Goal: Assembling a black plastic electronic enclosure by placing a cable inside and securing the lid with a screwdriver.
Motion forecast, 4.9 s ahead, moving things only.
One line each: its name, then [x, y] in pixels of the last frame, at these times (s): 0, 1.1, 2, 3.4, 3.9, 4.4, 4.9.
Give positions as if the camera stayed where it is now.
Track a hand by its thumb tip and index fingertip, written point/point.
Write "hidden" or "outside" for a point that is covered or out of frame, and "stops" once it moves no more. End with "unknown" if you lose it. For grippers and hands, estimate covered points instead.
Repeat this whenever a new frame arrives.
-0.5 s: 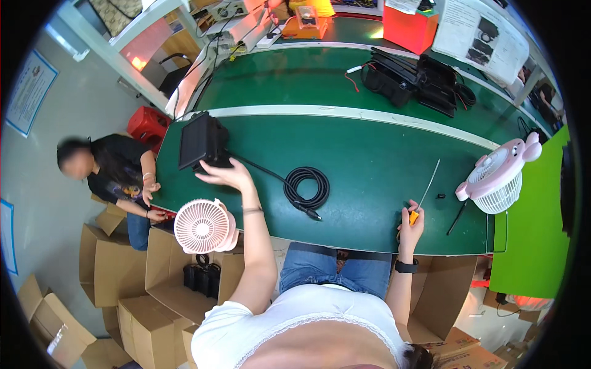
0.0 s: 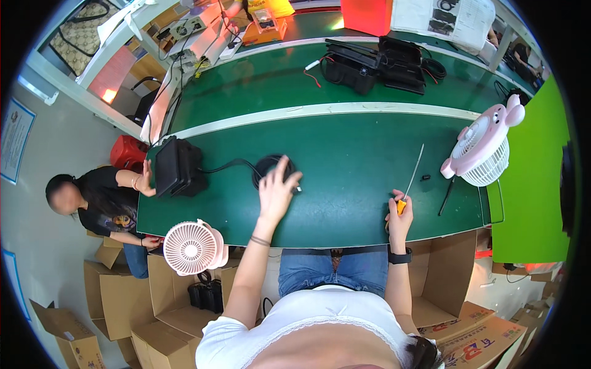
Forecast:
coiled black cable: [274, 173] [193, 170] [193, 170] [193, 170] [193, 170] [193, 170] hidden
black plastic enclosure with red wire: [351, 66] [347, 63] [317, 129] [334, 193] [333, 192] [329, 187] [328, 188]
coiled black cable: hidden hidden hidden [311, 178] [267, 166] stops
yellow-handled screwdriver: [407, 191] [407, 203] [409, 193] [390, 205] [389, 206] [388, 193] [384, 196]
left hand: [292, 187]/[299, 176] [343, 92]/[339, 68] [325, 163]/[323, 150] [305, 208]/[293, 180] [294, 239]/[313, 228] [292, 223]/[298, 205] [315, 200]/[309, 192]
right hand: [392, 199]/[396, 199] [390, 208]/[394, 208] [393, 199]/[396, 199] [369, 217]/[379, 212] [370, 218]/[380, 211] [372, 198]/[377, 197] [368, 206]/[375, 205]

